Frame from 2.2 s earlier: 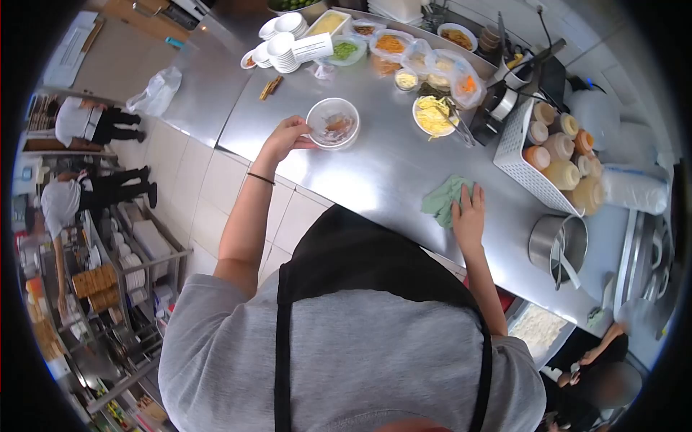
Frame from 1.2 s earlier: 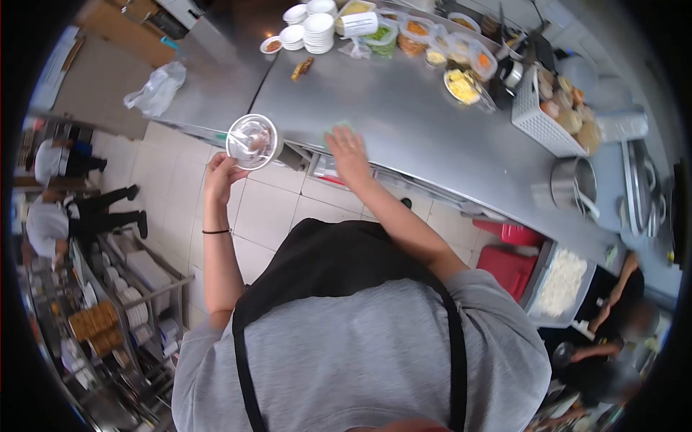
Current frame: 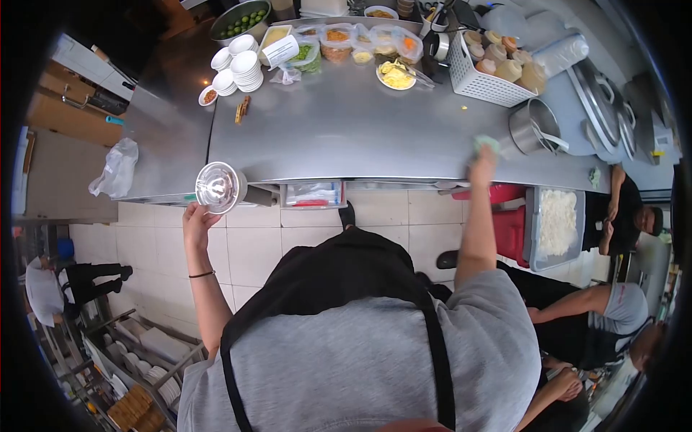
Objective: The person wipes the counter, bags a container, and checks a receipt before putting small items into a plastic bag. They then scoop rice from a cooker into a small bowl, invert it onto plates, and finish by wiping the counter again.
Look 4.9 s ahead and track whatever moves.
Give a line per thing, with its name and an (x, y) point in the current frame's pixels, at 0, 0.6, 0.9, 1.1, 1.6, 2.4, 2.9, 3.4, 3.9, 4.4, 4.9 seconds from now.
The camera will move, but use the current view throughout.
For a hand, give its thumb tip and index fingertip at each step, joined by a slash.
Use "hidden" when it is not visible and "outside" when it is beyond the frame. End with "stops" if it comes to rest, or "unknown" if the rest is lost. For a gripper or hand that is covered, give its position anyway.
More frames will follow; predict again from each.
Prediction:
white paper tub with clear lid: (220, 187) (205, 203) (183, 186) (178, 172) (132, 146) (99, 166) (99, 166) (99, 166) (104, 175) (104, 160) (107, 159)
green cleaning cloth: (486, 149) (384, 116) (335, 118) stops
translucent plastic carrier bag with food tub: (115, 170) (115, 170) (115, 170) (115, 170) (111, 170) (103, 171) (122, 161) (125, 166) (131, 166) (124, 160) (125, 162)
left hand: (204, 201)/(206, 200) (198, 215)/(200, 212) (184, 196)/(184, 197) (178, 185)/(176, 187) (110, 161)/(110, 156) (88, 141)/(85, 139) (112, 183)/(105, 170) (115, 175)/(118, 167) (114, 149)/(123, 146) (100, 141)/(108, 138) (102, 175)/(102, 176)
right hand: (478, 158)/(482, 142) (378, 118)/(381, 102) (221, 161)/(222, 151) (206, 156)/(208, 154) (153, 130)/(155, 133) (94, 160)/(92, 156) (120, 162)/(117, 163) (138, 135)/(141, 133) (119, 157)/(120, 150) (115, 148)/(117, 138) (113, 147)/(116, 137)

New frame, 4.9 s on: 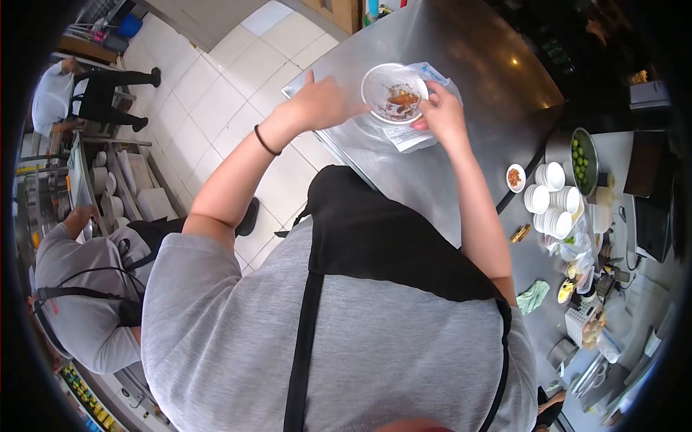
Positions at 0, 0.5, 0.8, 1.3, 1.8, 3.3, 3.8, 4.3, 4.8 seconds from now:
white paper tub with clear lid: (395, 95) (393, 103) (392, 104) (401, 104) (468, 19) (507, 45) stops
green cleaning cloth: (532, 296) (532, 296) (532, 296) (532, 296) (532, 296) (544, 332) (566, 322) (558, 354) (561, 345)
translucent plastic carrier bag with food tub: (389, 112) (385, 127) (386, 128) (397, 111) (468, 27) (506, 46) stops
white printed receipt: (408, 136) (408, 136) (408, 136) (409, 140) (471, 66) hidden hidden hidden hidden
left hand: (362, 105)/(347, 92) (354, 182)/(364, 181) (348, 183)/(359, 182) (427, 65)/(451, 51) outside (538, 282)/(536, 273) (556, 285)/(554, 277) (564, 304)/(562, 299) (556, 306)/(554, 300)
right hand: (422, 100)/(427, 81) (424, 108)/(426, 88) (431, 107)/(436, 91) (446, 73)/(448, 58) (513, 253)/(517, 250) (533, 331)/(540, 324) (556, 313)/(561, 308) (561, 338)/(560, 336) (547, 333)/(553, 328)

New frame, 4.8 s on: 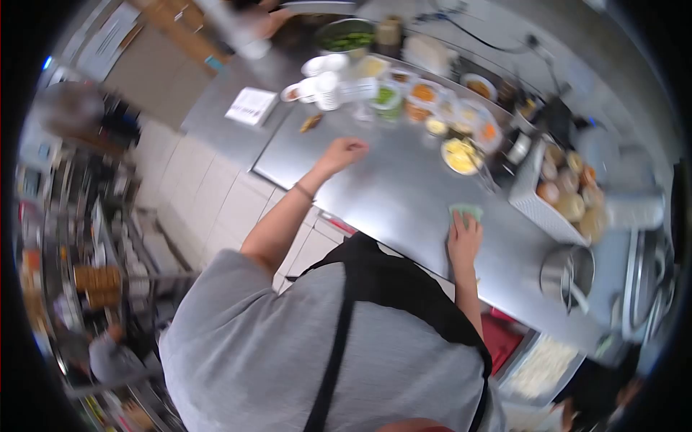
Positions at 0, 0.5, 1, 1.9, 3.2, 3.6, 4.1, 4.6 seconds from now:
green cleaning cloth: (466, 216) (478, 234) (489, 250) (483, 242) stops
white Mann Hann takeout box: (251, 106) (251, 106) (249, 104) (238, 117) (331, 161) stops
white printed order slip: hidden hidden hidden hidden (407, 154) (393, 147) (388, 189) (372, 180)
left hand: (363, 147)/(365, 145) (257, 118)/(258, 123) (253, 98)/(255, 101) (233, 128)/(236, 121) (405, 136)/(413, 136) (391, 132)/(400, 132) (385, 177)/(392, 178) (368, 167)/(376, 169)
right hand: (460, 224)/(461, 211) (499, 312)/(502, 311) (476, 243)/(495, 240) (514, 202)/(520, 201) (513, 155)/(509, 157) (511, 174)/(507, 173) (500, 168)/(496, 171) (459, 158)/(455, 155)

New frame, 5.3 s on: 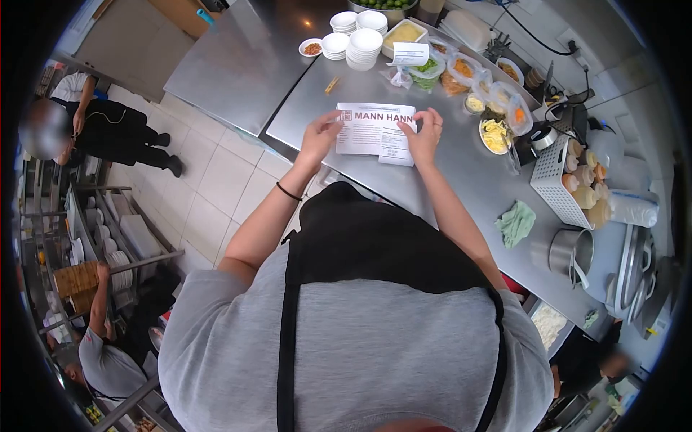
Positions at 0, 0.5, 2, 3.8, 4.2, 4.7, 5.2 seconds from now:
green cleaning cloth: (516, 222) (516, 222) (483, 222) (401, 166) (440, 121) (450, 190) (452, 159)
white Mann Hann takeout box: (374, 130) (375, 129) (341, 92) stops
white printed order slip: (396, 147) (360, 105) stops
left hand: (342, 119)/(343, 112) (341, 84)/(336, 77) (435, 82)/(430, 64) outside (384, 74)/(384, 72) (358, 70)/(359, 68) (390, 70)/(392, 68)
right hand: (401, 122)/(411, 116) (415, 125)/(420, 118) (481, 230)/(478, 224) (407, 176)/(398, 161) (442, 132)/(440, 116) (457, 194)/(455, 187) (446, 170)/(452, 153)

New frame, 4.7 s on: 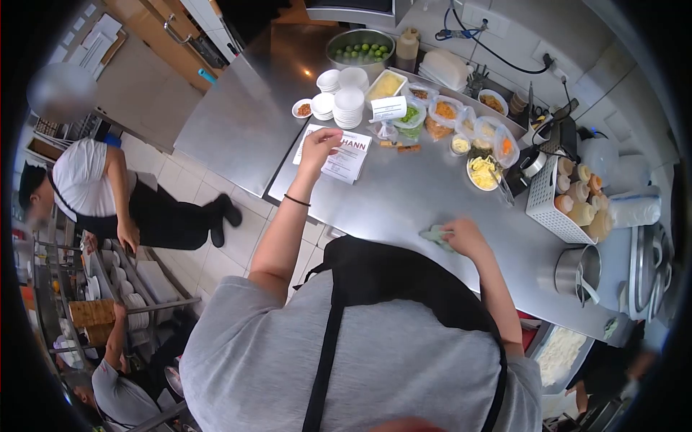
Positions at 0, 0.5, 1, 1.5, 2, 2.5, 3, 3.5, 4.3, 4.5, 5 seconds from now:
green cleaning cloth: (439, 235) (439, 204) (542, 314) (526, 264) (469, 226) stops
small clear plastic bag: hidden hidden hidden hidden hidden hidden (666, 201) (657, 194) (454, 178) (433, 189) (412, 179)
left hand: (340, 134)/(341, 131) (368, 130)/(370, 127) (370, 123)/(373, 122) (368, 117)/(370, 117) (398, 153)/(399, 151) (406, 162)/(407, 161) (417, 167)/(417, 166) (423, 174)/(423, 170) (432, 178)/(434, 173) (425, 198)/(418, 196) (388, 170)/(384, 163)
right hand: (446, 238)/(444, 231) (436, 216)/(439, 199) (542, 313)/(548, 309) (525, 266)/(530, 261) (641, 186)/(650, 182) (666, 200)/(665, 196) unknown

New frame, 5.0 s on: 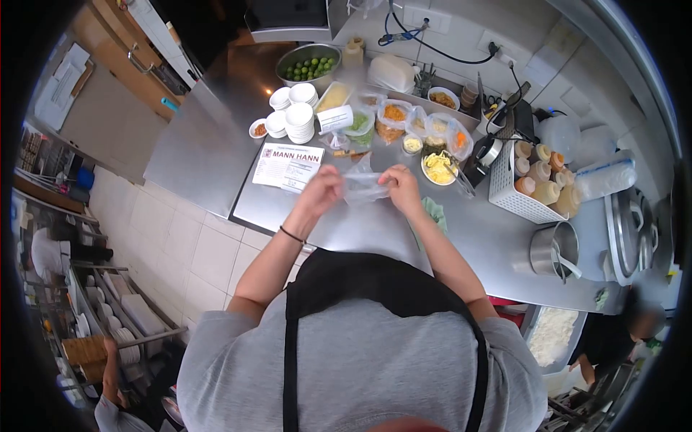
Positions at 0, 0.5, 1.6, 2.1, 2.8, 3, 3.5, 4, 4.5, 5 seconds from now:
small clear plastic bag: (363, 184) (348, 184) (357, 169) (347, 176) (375, 148) (360, 157) (364, 194) (364, 186) stops
small cup of pale yellow condiment: (412, 144) (411, 144) (374, 188) (357, 181) (397, 146) (380, 154) hidden hidden hidden hidden
left hand: (339, 178)/(335, 171) (318, 181)/(328, 172) (363, 191)/(377, 168) (385, 205)/(399, 185) (382, 192)/(401, 169) (395, 201)/(415, 183) (352, 175)/(357, 156) (340, 185)/(343, 173) (347, 186)/(349, 175) (346, 183)/(348, 174)
right hand: (390, 176)/(383, 170) (410, 149)/(413, 144) (376, 177)/(374, 169) (370, 183)/(364, 176) (397, 154)/(392, 144) (382, 169)/(375, 157) (370, 193)/(365, 183) (363, 182)/(360, 177) (361, 186)/(357, 181) (364, 189)/(356, 186)

